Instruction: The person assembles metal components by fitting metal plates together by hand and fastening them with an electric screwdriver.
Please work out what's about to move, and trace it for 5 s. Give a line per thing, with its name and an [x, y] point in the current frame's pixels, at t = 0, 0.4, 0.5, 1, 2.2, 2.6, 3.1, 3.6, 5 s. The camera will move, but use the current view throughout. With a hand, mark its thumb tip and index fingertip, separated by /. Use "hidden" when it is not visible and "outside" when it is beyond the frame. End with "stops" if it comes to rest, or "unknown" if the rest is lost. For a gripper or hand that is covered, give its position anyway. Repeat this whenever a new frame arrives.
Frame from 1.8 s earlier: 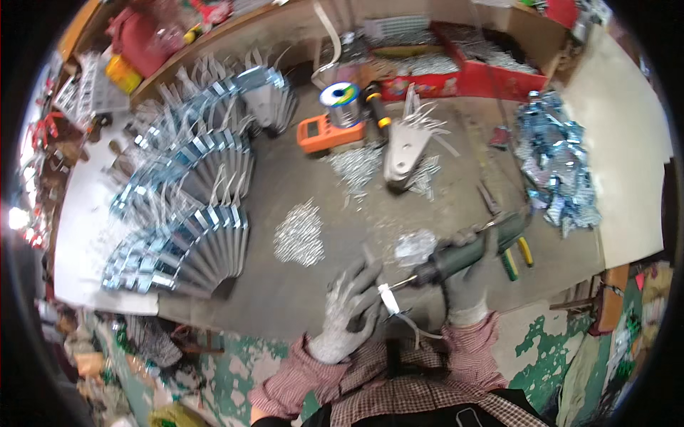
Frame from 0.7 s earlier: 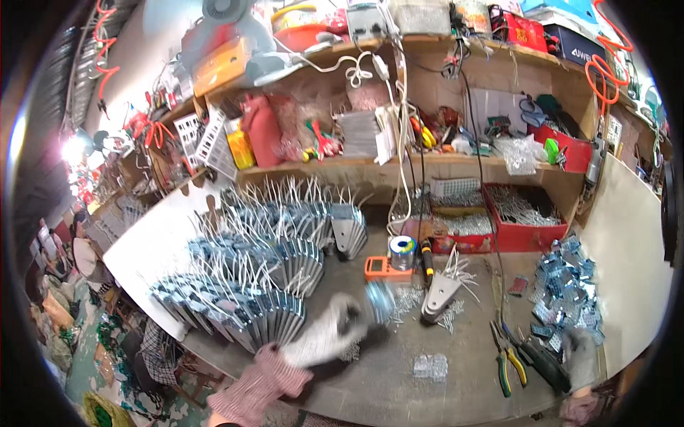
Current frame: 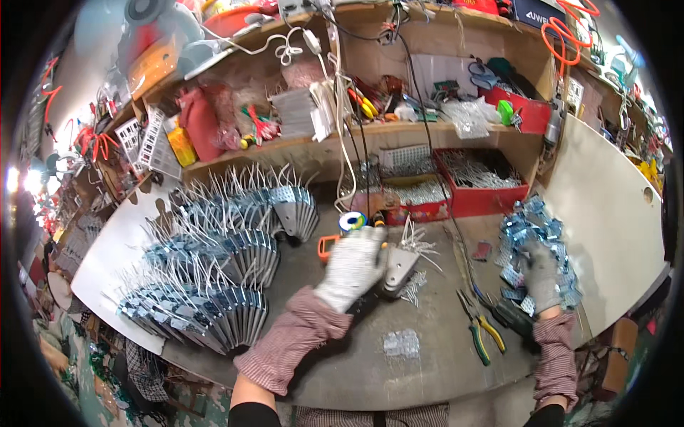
gray tapered metal plate with wires: [399, 268] [407, 266] [406, 268] [393, 248] [395, 365] [397, 364] [397, 366] [397, 364] [464, 378]
blue perforated metal bracket: hidden [440, 347] [436, 349] [439, 342] [417, 362] [417, 360] [412, 365] [410, 364] hidden
left hand: [382, 247]/[372, 229] [421, 264]/[388, 242] [419, 265]/[388, 242] [394, 251]/[380, 243] [402, 385]/[405, 341] [406, 379]/[405, 339] [406, 380]/[404, 338] [406, 381]/[400, 340] [482, 325]/[479, 314]
right hand: [518, 269]/[519, 254] [443, 356]/[440, 342] [443, 358]/[440, 344] [441, 357]/[437, 346] [418, 321]/[414, 307] [425, 307]/[425, 294] [420, 352]/[409, 339] [412, 348]/[410, 342] [441, 384]/[451, 363]

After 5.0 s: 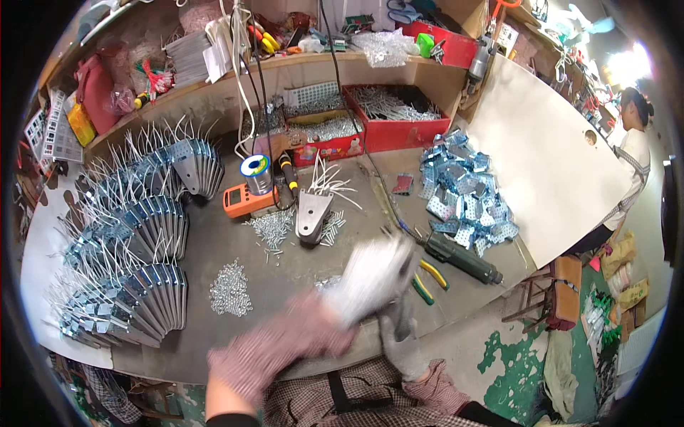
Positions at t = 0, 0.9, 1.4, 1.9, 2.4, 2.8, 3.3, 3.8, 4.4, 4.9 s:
dark green electric screwdriver: [462, 257] [462, 257] [462, 257] [462, 257] [462, 257] [462, 257] [462, 257] [462, 257] [462, 257] [441, 251]
gray tapered metal plate with wires: [401, 318] [365, 318] [365, 320] [373, 321] [367, 318] [362, 314] [366, 316] [308, 353] [305, 349] [306, 342]
blue perforated metal bracket: hidden [355, 297] [356, 301] [366, 301] [360, 299] [355, 293] [364, 289] [292, 322] [294, 319] [304, 322]
blue perforated metal bracket: hidden hidden hidden hidden [382, 183] [359, 197] [304, 321] [278, 339] [287, 330] [292, 318]
left hand: [405, 260]/[400, 248] [385, 199]/[389, 190] [411, 188]/[415, 179] [399, 180]/[400, 167] [371, 193]/[371, 171] [360, 183]/[363, 172] [305, 317]/[303, 295] [272, 337]/[269, 312] [283, 342]/[279, 320] [315, 365]/[291, 332]
right hand: [378, 328]/[383, 304] [353, 324]/[364, 298] [357, 321]/[367, 294] [361, 320]/[368, 296] [359, 320]/[369, 294] [354, 319]/[363, 294] [368, 320]/[370, 294] [315, 355]/[295, 326] [304, 354]/[294, 322] [444, 270]/[454, 246]

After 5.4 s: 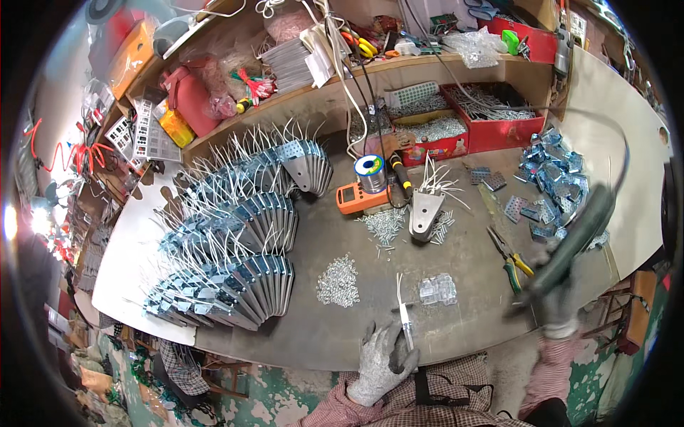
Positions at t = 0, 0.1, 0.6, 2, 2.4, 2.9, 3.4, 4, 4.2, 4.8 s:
dark green electric screwdriver: [566, 248] [522, 274] [485, 289] [483, 291] [480, 291] [483, 292] [481, 292] [485, 289] [481, 288] [488, 288]
gray tapered metal plate with wires: [407, 331] [408, 331] [406, 334] [412, 342] [414, 343] [416, 343] [413, 344] [407, 345] [406, 345] [409, 340]
left hand: [415, 352]/[400, 322] [416, 352]/[401, 324] [417, 358]/[400, 330] [354, 314]/[358, 300] [401, 347]/[391, 334] [413, 348]/[402, 339] [404, 344]/[405, 332] [399, 345]/[393, 326] [399, 354]/[390, 333] [400, 346]/[393, 333]
right hand: [575, 257]/[559, 244] [542, 269]/[520, 257] [509, 273]/[492, 264] [507, 270]/[491, 259] [509, 269]/[493, 261] [509, 271]/[497, 271] [506, 271]/[495, 271] [499, 271]/[486, 263] stops

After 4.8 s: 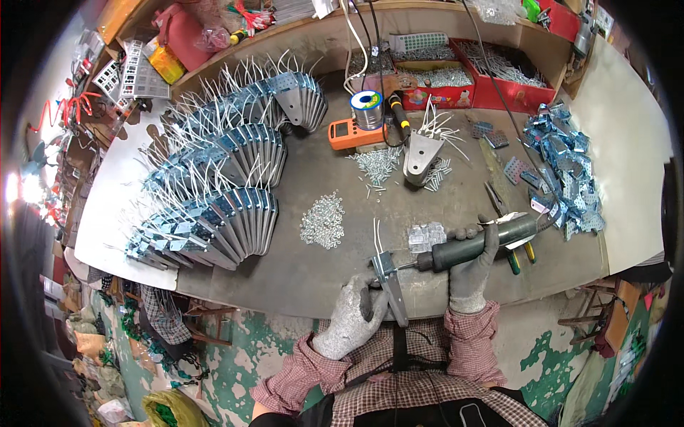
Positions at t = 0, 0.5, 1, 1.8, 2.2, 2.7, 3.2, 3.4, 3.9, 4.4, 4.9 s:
dark green electric screwdriver: [480, 243] [487, 239] [474, 242] [476, 245] [476, 245] [476, 245] [474, 245] [474, 245] [474, 246] [472, 246] [466, 245]
gray tapered metal plate with wires: [392, 290] [413, 301] [391, 270] [396, 272] [397, 272] [397, 273] [395, 273] [395, 272] [395, 271] [393, 273] [385, 276]
blue perforated metal bracket: [385, 264] [400, 287] [406, 295] [408, 296] [409, 296] [409, 296] [408, 295] [408, 295] [409, 294] [409, 296] [401, 293]
blue perforated metal bracket: [374, 265] [393, 298] [392, 300] [400, 305] [400, 305] [397, 307] [397, 307] [397, 307] [397, 306] [394, 308] [380, 305]
left hand: [383, 296]/[376, 281] [385, 304]/[390, 291] [342, 216]/[342, 210] [389, 286]/[385, 282] [389, 283]/[387, 278] [382, 289]/[385, 274] [381, 275]/[389, 287] [382, 273]/[388, 286] [383, 289]/[387, 271] [378, 295]/[385, 276] [380, 284]/[381, 276]
right hand: [492, 226]/[480, 216] [517, 229]/[498, 210] [499, 225]/[483, 211] [501, 226]/[487, 224] [502, 226]/[487, 222] [500, 224]/[482, 214] [498, 225]/[483, 223] [497, 225]/[484, 223] [498, 224]/[481, 213] [496, 225]/[481, 222] [475, 232]/[472, 225]

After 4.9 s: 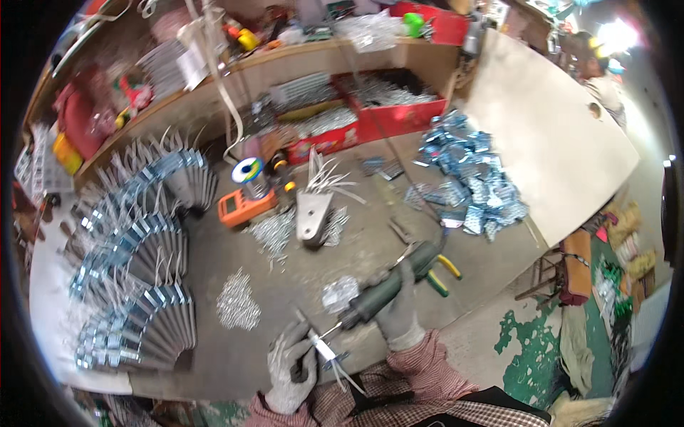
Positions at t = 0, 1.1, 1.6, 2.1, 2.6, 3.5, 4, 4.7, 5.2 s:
dark green electric screwdriver: [389, 286] [484, 247] stops
gray tapered metal plate with wires: [316, 341] [194, 191] [177, 184] stops
gray tapered metal plate with wires: [311, 215] [311, 215] [311, 215] [321, 205] [352, 329] [346, 319] [352, 319] stops
blue perforated metal bracket: [336, 355] [193, 183] [165, 167] stops
blue perforated metal bracket: hidden hidden [473, 180] [394, 273] [373, 319] [369, 310] [374, 307] [364, 311] [372, 302]
left hand: [314, 349]/[311, 343] [218, 223]/[198, 211] [259, 187]/[245, 171] [338, 210]/[309, 191] [365, 348]/[350, 300] [362, 328]/[352, 285] [372, 332]/[352, 282] [368, 331]/[345, 284] [370, 326]/[349, 281]
right hand: [394, 272]/[390, 266] [494, 211]/[501, 194] [489, 196]/[489, 181] [409, 270]/[400, 259] [393, 310]/[381, 297] [350, 241]/[352, 229] [355, 242]/[355, 230] [361, 298]/[358, 287] [345, 259]/[329, 246]

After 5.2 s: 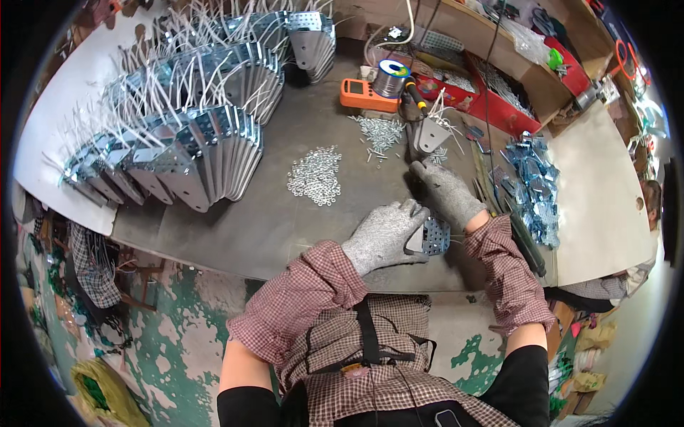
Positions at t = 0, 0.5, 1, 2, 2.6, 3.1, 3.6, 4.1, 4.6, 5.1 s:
dark green electric screwdriver: [528, 246] [528, 246] [528, 246] [528, 246] [528, 246] [528, 246] [516, 238] [487, 229] [473, 241] [473, 238]
gray tapered metal plate with wires: [416, 238] [414, 239] [407, 240] [463, 263] [409, 261] [409, 255] [393, 261] [387, 263] [384, 267] [389, 274]
blue perforated metal bracket: [435, 237] [431, 236] [419, 229] [464, 242] [405, 229] [404, 235] [391, 239] [384, 240] [380, 242] [388, 241]
blue perforated metal bracket: hidden hidden hidden [466, 176] [394, 233] [391, 227] [380, 234] [373, 234] [368, 235] [374, 236]
left hand: [422, 259]/[423, 210] [420, 260]/[418, 208] [410, 258]/[415, 210] [464, 170]/[473, 150] [401, 237]/[407, 209] [388, 263]/[398, 237] [393, 296]/[387, 251] [390, 298]/[385, 250] [383, 300]/[383, 251] [325, 218]/[328, 204]
right hand: [424, 190]/[416, 172] [444, 232]/[444, 222] [420, 267]/[420, 252] [457, 263]/[470, 253] [418, 274]/[407, 233] [402, 273]/[407, 238] [513, 252]/[526, 231] [511, 231]/[501, 213] [499, 234]/[493, 216] [498, 230]/[490, 213]

